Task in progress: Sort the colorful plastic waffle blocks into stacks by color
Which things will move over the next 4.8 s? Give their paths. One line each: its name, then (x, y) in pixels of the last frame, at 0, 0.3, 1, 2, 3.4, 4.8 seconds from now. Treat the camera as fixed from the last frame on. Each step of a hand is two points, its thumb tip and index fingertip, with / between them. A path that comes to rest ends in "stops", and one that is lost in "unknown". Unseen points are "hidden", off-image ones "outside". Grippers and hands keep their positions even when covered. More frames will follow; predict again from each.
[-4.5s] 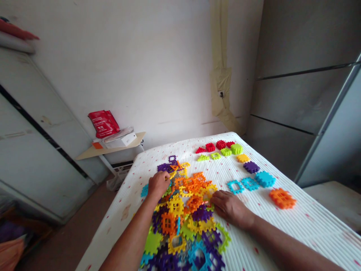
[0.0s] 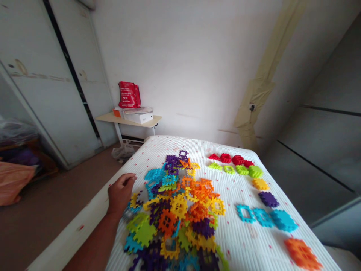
yellow square-frame waffle block: hidden hidden (198, 183) (232, 184) (246, 183) (246, 184)

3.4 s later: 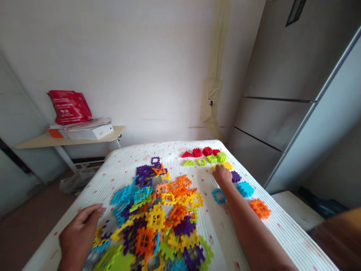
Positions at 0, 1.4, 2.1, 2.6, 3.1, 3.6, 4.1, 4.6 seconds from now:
yellow square-frame waffle block: (166, 176) (166, 173) (208, 166) (216, 168) stops
right hand: (217, 171)/(217, 171) (171, 177)/(168, 176) (213, 169)/(209, 165) (222, 171)/(218, 169) (215, 171)/(217, 167) (215, 172)/(217, 168) (214, 171)/(217, 168) (196, 183)/(189, 180)

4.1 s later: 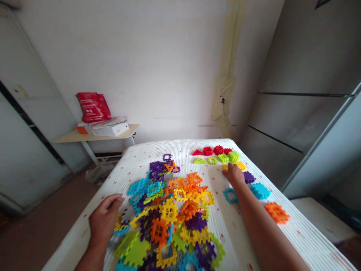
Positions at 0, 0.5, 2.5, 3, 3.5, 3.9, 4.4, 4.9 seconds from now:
orange waffle block: (194, 178) (196, 179) (220, 174) (281, 210) (278, 209) (275, 208) (277, 210) (277, 210)
right hand: (225, 170)/(228, 167) (207, 181)/(199, 177) (218, 180)/(221, 172) (287, 218)/(281, 207) (279, 214)/(276, 208) (277, 215)/(277, 210) (217, 214)/(212, 202) (191, 191)/(193, 181)

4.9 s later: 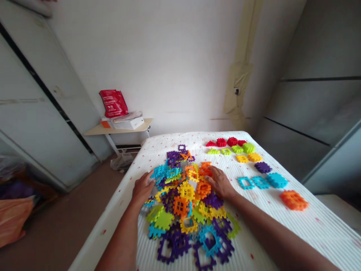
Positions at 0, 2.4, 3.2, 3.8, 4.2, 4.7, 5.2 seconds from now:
light blue window waffle block: (159, 172) (164, 164) (201, 180) (201, 183) (252, 174) (260, 180) (258, 180)
left hand: (155, 176)/(152, 172) (167, 170)/(159, 162) (196, 184)/(195, 177) (198, 184)/(194, 181) (191, 182)/(189, 178) (192, 183)/(190, 180) (191, 182)/(191, 181)
right hand: (206, 176)/(207, 168) (207, 169)/(206, 166) (208, 179)/(206, 175) (198, 190)/(200, 173) (249, 177)/(252, 171) (260, 182)/(262, 181) (258, 182)/(261, 182)

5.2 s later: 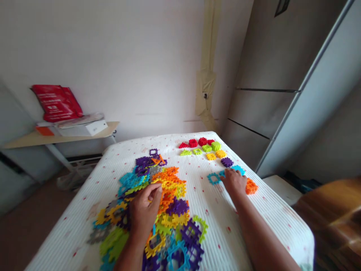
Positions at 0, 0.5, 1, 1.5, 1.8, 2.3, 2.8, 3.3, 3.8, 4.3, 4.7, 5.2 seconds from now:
light blue window waffle block: (127, 179) (127, 178) (127, 177) (125, 174) (132, 171) (169, 181) (177, 185) (181, 188) (184, 188) (225, 172) stops
left hand: (160, 189)/(161, 188) (124, 179)/(128, 176) (126, 174)/(125, 173) (119, 167)/(118, 168) (128, 175)/(123, 168) (163, 185)/(159, 179) (174, 188)/(171, 184) (177, 190)/(174, 198) (181, 190)/(177, 197) (176, 190)/(175, 189) stops
right hand: (223, 176)/(226, 176) (214, 171)/(213, 170) (193, 190)/(195, 196) (193, 189)/(194, 196) (194, 189)/(194, 196) (192, 188)/(187, 187) (183, 197)/(181, 180) (181, 201)/(183, 179) (181, 200)/(183, 179) (226, 176)/(227, 169) (227, 177)/(228, 174) (224, 174)/(226, 171)

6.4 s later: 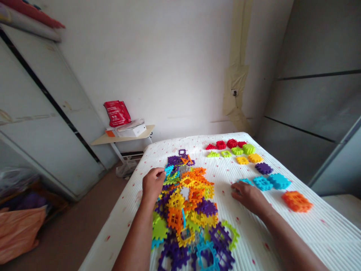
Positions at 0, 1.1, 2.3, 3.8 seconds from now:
light blue window waffle block: (169, 172) (211, 187) (263, 180) (263, 182)
left hand: (165, 173)/(166, 172) (207, 190)/(202, 189) (205, 192)/(204, 190) (161, 178)/(160, 181)
right hand: (235, 192)/(232, 191) (213, 197)/(214, 182) (265, 186)/(268, 187) (237, 196)/(238, 201)

